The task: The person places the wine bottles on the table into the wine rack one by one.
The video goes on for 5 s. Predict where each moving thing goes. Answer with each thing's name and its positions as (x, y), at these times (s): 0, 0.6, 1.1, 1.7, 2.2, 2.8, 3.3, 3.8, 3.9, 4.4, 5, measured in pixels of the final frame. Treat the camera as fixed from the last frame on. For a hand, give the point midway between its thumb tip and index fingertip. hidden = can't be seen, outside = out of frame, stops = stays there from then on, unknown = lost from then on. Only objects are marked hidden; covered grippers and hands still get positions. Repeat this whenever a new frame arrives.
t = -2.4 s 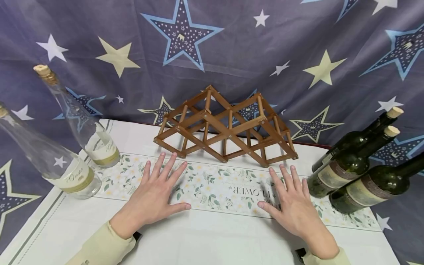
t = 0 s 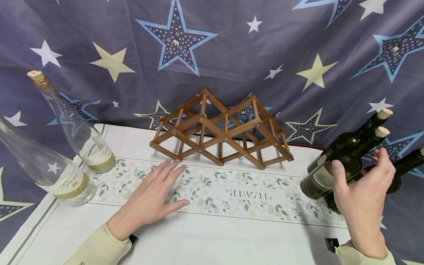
small green wine bottle with cream and brown label: (335, 171) (335, 171) (335, 169) (331, 170) (325, 172) (315, 173) (304, 172) (290, 173) (287, 174) (272, 175) (253, 177)
left hand: (182, 183) (184, 183) (185, 184) (184, 184) (184, 184) (185, 184) (188, 184) (192, 185) (193, 185) (198, 185) (206, 184)
right hand: (350, 154) (358, 146) (355, 144) (348, 147) (342, 150) (335, 151) (327, 154) (314, 156) (312, 157) (298, 158) (281, 160)

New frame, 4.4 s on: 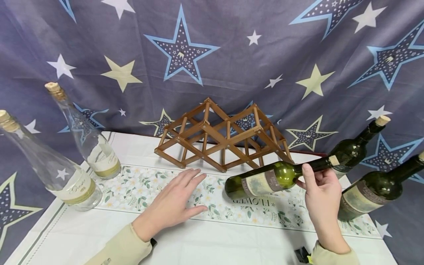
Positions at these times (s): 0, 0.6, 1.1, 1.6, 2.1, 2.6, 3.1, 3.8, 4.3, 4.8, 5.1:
small green wine bottle with cream and brown label: (273, 180) (255, 181) (243, 183) (237, 186) (234, 188) (233, 189) (231, 190) (228, 192) (228, 193) (228, 195) (228, 197)
left hand: (201, 190) (209, 189) (213, 189) (213, 189) (212, 190) (210, 190) (209, 191) (206, 191) (205, 193) stops
right hand: (298, 163) (282, 165) (270, 168) (262, 171) (261, 174) (260, 175) (265, 174) (271, 175) (255, 183) (246, 191) (244, 193)

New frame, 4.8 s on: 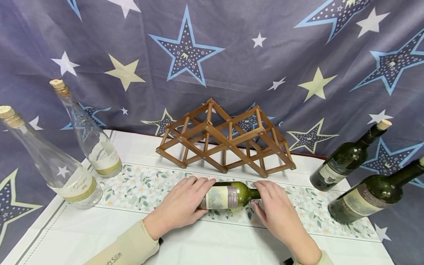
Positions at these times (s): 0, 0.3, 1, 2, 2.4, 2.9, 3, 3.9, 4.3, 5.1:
small green wine bottle with cream and brown label: (229, 196) (229, 198) (230, 200) (234, 201) (239, 200) (246, 201) (248, 202) (264, 201) (272, 201) (286, 201)
left hand: (207, 195) (208, 195) (209, 197) (210, 197) (212, 196) (209, 191) (208, 191) (197, 190) (193, 190) (187, 190)
right hand: (248, 192) (245, 194) (245, 199) (249, 202) (253, 204) (260, 206) (261, 207) (278, 210) (285, 212) (298, 214)

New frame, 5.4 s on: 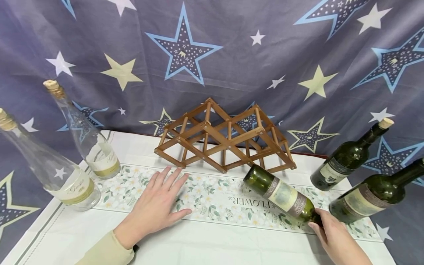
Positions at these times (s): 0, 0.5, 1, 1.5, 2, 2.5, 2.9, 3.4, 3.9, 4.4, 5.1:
small green wine bottle with cream and brown label: (291, 201) (297, 199) (300, 197) (299, 195) (298, 194) (295, 194) (289, 191) (284, 188) (280, 184) (278, 180) (276, 176)
right hand: (303, 215) (308, 215) (312, 214) (312, 214) (311, 215) (306, 217) (299, 216) (292, 212) (283, 205) (279, 203) (276, 199)

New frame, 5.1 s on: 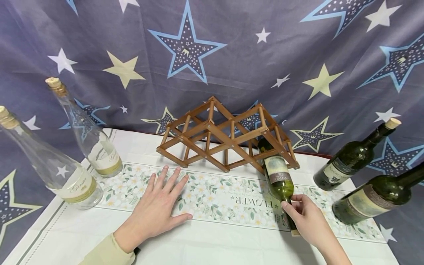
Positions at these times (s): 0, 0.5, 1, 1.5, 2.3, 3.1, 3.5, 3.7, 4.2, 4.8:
small green wine bottle with cream and brown label: (280, 176) (277, 172) (275, 169) (274, 165) (273, 162) stops
right hand: (279, 199) (277, 192) (274, 187) (273, 184) (272, 179) (275, 176) (287, 177) (295, 179) (324, 180) (374, 183)

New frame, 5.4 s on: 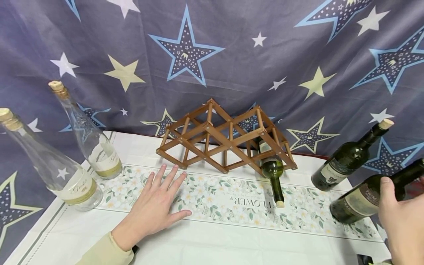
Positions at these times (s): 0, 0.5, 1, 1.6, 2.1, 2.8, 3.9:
large green wine bottle with cream and brown label: (375, 195) (374, 194) (374, 194) (374, 191) (367, 186) (357, 178) (310, 177)

